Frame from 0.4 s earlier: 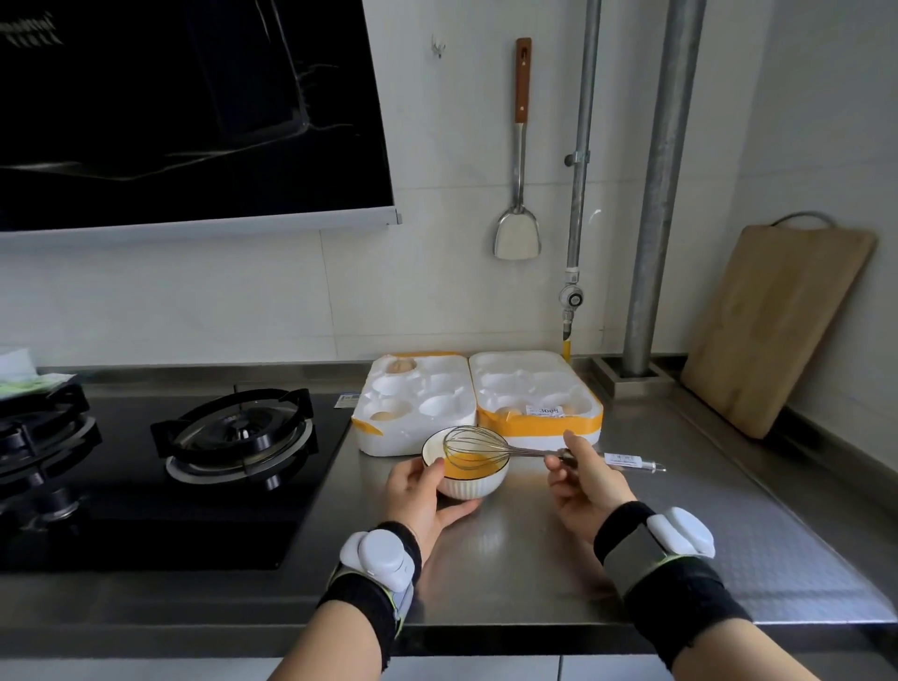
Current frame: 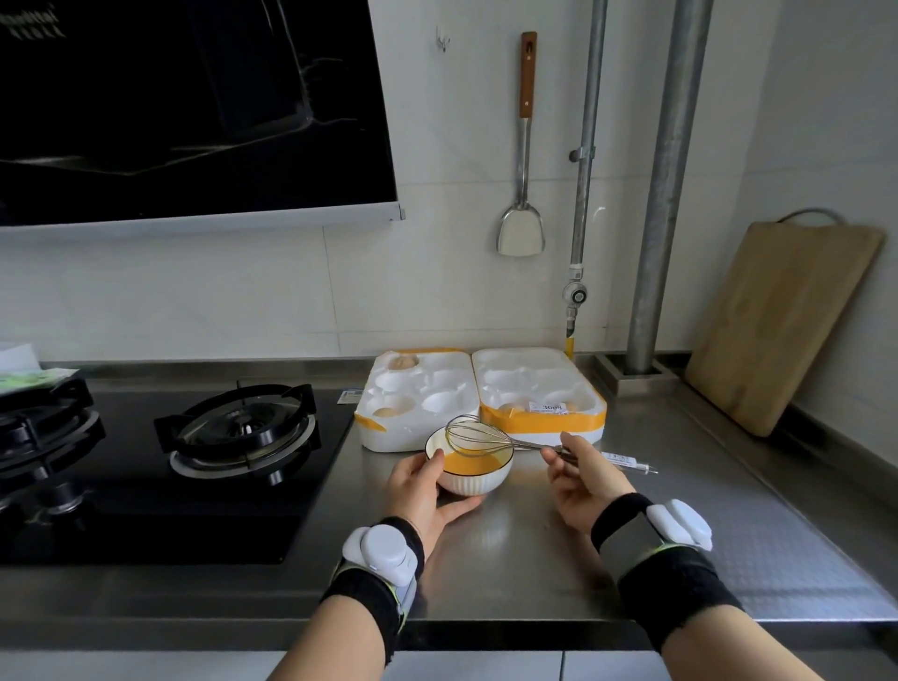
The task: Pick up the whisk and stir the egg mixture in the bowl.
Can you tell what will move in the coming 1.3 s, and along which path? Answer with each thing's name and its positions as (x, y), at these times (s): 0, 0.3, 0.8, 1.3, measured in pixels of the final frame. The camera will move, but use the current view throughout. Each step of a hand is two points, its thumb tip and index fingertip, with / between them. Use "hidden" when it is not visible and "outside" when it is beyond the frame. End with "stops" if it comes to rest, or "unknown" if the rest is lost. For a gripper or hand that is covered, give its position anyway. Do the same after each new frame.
right hand: (553, 437)/(556, 449) (552, 445)/(552, 452) (546, 442)/(543, 456) (565, 460)/(552, 460)

